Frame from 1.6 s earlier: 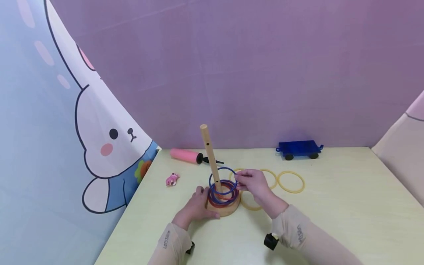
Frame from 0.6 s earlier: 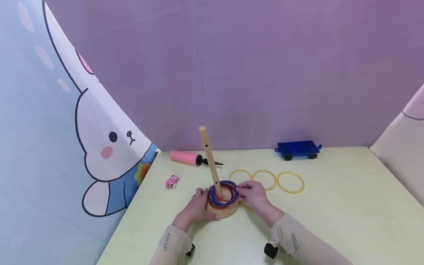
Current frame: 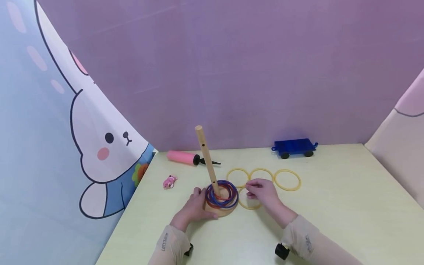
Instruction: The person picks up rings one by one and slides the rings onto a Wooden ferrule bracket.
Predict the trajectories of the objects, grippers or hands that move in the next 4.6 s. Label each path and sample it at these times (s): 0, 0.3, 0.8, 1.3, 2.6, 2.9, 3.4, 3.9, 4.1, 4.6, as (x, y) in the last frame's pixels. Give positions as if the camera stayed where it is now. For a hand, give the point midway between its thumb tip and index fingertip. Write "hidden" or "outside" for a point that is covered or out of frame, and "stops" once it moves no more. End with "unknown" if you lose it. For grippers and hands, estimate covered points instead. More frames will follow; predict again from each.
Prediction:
yellow ring: (288, 180) (288, 180) (288, 180) (288, 180) (288, 180) (288, 180) (287, 179) (287, 187) (288, 189) (289, 191)
right hand: (245, 186) (256, 184) (273, 184) (292, 183) (303, 183) (301, 183) (298, 185) (301, 188) stops

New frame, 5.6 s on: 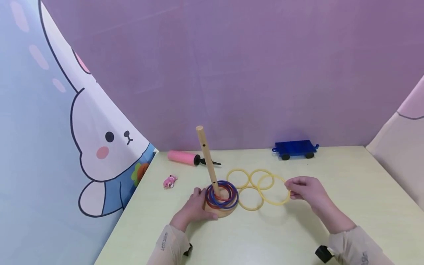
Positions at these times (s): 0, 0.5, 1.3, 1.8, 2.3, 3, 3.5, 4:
yellow ring: (274, 189) (266, 186) (253, 177) (244, 174) (236, 171) (224, 156) (216, 144) (211, 137)
right hand: (285, 185) (278, 180) (266, 170) (256, 166) (248, 162) (238, 146) (231, 134) (225, 128)

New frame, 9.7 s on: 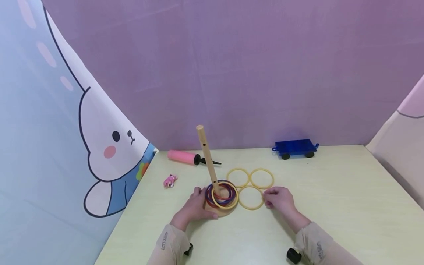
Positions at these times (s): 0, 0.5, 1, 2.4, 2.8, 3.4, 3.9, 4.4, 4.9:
yellow ring: (251, 198) (251, 198) (252, 201) (257, 205) (258, 202) (258, 195) (253, 189) (247, 183) (240, 176)
right hand: (263, 196) (261, 197) (262, 199) (267, 201) (269, 198) (269, 189) (265, 182) (259, 175) (253, 169)

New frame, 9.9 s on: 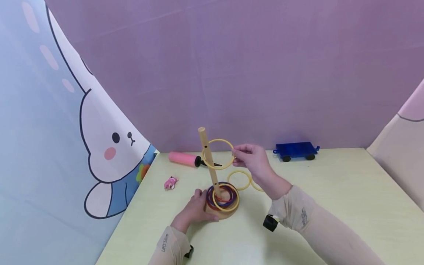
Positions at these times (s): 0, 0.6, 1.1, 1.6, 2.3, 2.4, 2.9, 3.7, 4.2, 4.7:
yellow ring: (218, 154) (222, 169) (223, 180) (222, 194) (220, 200) stops
right hand: (231, 151) (234, 165) (234, 176) (232, 188) (246, 186) (250, 185) (265, 184) (275, 184) stops

